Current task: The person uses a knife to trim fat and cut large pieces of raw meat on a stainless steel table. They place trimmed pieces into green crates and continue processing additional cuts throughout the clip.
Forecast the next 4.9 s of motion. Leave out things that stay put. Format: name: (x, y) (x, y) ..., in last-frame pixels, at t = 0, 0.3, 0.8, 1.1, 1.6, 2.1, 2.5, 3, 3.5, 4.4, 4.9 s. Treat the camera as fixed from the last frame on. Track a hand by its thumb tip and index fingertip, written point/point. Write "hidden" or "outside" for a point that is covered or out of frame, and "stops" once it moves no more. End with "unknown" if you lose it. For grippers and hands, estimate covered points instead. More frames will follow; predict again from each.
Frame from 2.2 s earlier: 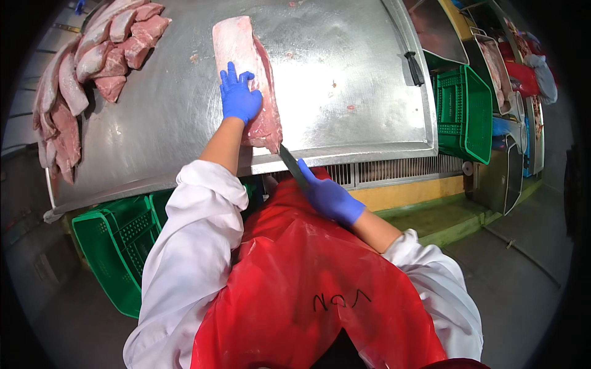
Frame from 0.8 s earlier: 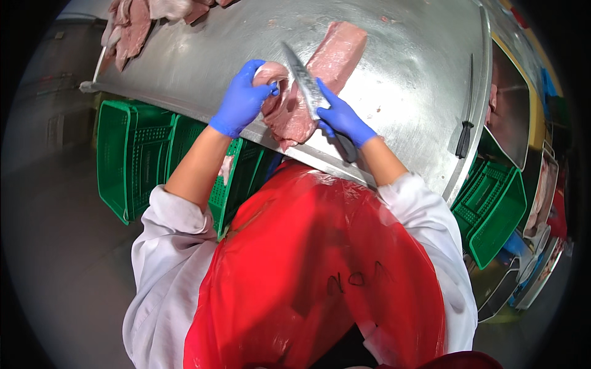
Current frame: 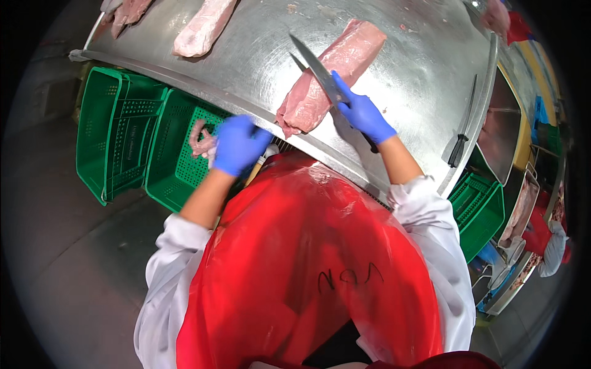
large black-handled knife: (328, 85) (329, 51) (294, 90) (333, 135) (398, 174) (419, 168) (331, 43) (337, 63) (390, 89) (357, 149) (347, 140)
lean pink pork loin: (331, 77) (335, 57) (336, 50) (344, 49) (354, 46) (364, 89) (363, 113) (363, 113) (361, 107) (358, 103) (359, 101)
small fatty meat scrap: hidden hidden (284, 93) (242, 89) hidden hidden hidden hidden hidden hidden hidden
thin meat sliver: hidden hidden hidden hidden hidden hidden hidden hidden hidden (327, 80) (312, 79)
left hand: (269, 132)/(255, 128) (275, 97)/(279, 92) (283, 101)/(285, 96) (242, 90)/(239, 89) (360, 60)/(343, 25) (350, 100)/(373, 85) (287, 109)/(291, 88) (278, 76)/(277, 69) (334, 72)/(327, 79) (319, 70)/(317, 74) (306, 76)/(304, 80)
right hand: (342, 105)/(335, 73) (345, 77)/(339, 47) (315, 116)/(301, 84) (355, 167)/(349, 134) (385, 197)/(410, 179) (407, 185)/(431, 170) (349, 67)/(343, 38) (358, 88)/(346, 59) (394, 127)/(405, 91) (375, 178)/(369, 144) (356, 161)/(356, 127)

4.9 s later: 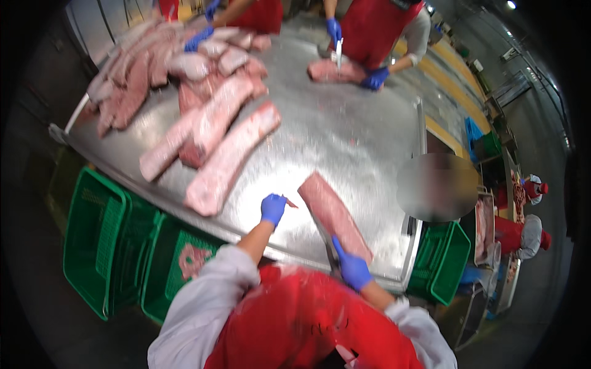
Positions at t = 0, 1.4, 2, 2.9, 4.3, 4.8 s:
large black-handled knife: (331, 249) (416, 262) (412, 257) (386, 237) (407, 262) (376, 239)
lean pink pork loin: (334, 217) (380, 223) hidden hidden hidden hidden
fat-covered pork loin with red end: (233, 155) (233, 155) (326, 226) (324, 221) (330, 225) (322, 221)
left hand: (285, 201)/(283, 204) (372, 228)/(373, 208) (358, 244)/(357, 238) (374, 224)/(368, 223) (379, 244)/(373, 236) (367, 228)/(360, 229)
right hand: (340, 263)/(336, 238) (400, 280)/(415, 271) (401, 272)/(416, 260) (380, 251)/(393, 236) (396, 275)/(411, 264) (369, 260)/(381, 243)

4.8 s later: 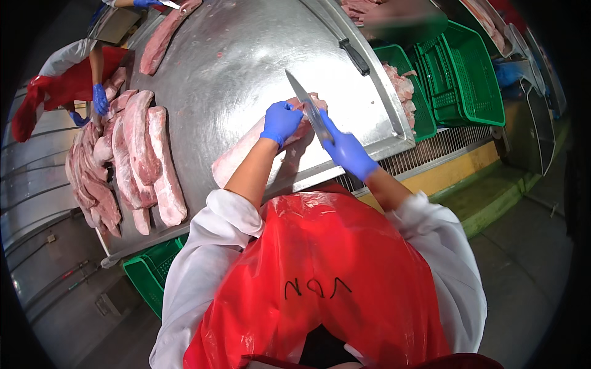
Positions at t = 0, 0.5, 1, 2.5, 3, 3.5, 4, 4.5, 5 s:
large black-handled knife: (314, 115) (320, 145) (303, 136) (269, 188) (240, 183) (233, 181) (321, 116) (311, 140) (358, 134)
fat-covered pork loin with red end: (268, 138) (272, 133) (273, 132) (251, 152) (251, 152) (251, 152) (251, 152) (255, 149) (265, 138)
long strip of fat and meat: hidden (283, 100) (270, 95) (164, 171) (134, 233) (142, 283) hidden hidden hidden
left hand: (300, 111)/(295, 118) (282, 95)/(280, 101) (264, 84)/(268, 86) (126, 146)/(133, 129) (85, 216)/(86, 212) (110, 311)/(110, 309) (197, 242)/(190, 234) (241, 173)/(231, 161) (280, 113)/(266, 111)
right hand: (327, 144)/(326, 114) (327, 149)/(317, 120) (316, 151)/(305, 125) (282, 199)/(268, 172) (248, 190)/(236, 165) (258, 199)/(240, 174) (323, 130)/(321, 99) (312, 156)/(318, 125) (361, 162)/(366, 121)

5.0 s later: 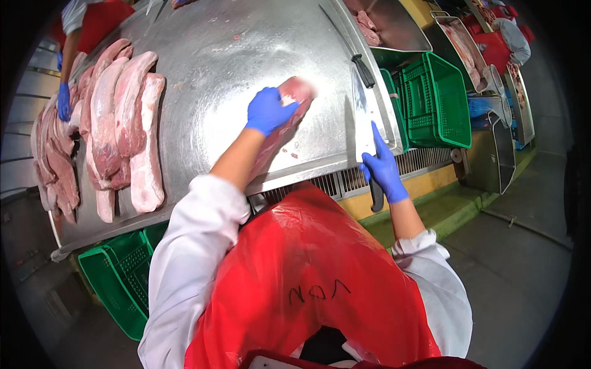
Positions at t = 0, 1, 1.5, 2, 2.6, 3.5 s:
large black-handled knife: (365, 134) (293, 130) (280, 131) (268, 145) (254, 150) (244, 175)
fat-covered pork loin with red end: (275, 125) (268, 127) (263, 130) stops
long strip of fat and meat: hidden (263, 93) (263, 96) (245, 105) (223, 120) (174, 153)
left hand: (293, 104)/(276, 101) (264, 86)/(257, 93) (265, 77)/(264, 83) (238, 75)/(240, 83) (206, 83)/(209, 88) (139, 127)/(143, 131)
right hand: (366, 158)/(372, 124) (298, 137)/(290, 111) (281, 134)/(275, 110) (279, 158)/(270, 130) (261, 160)/(255, 131) (252, 183)/(241, 155)

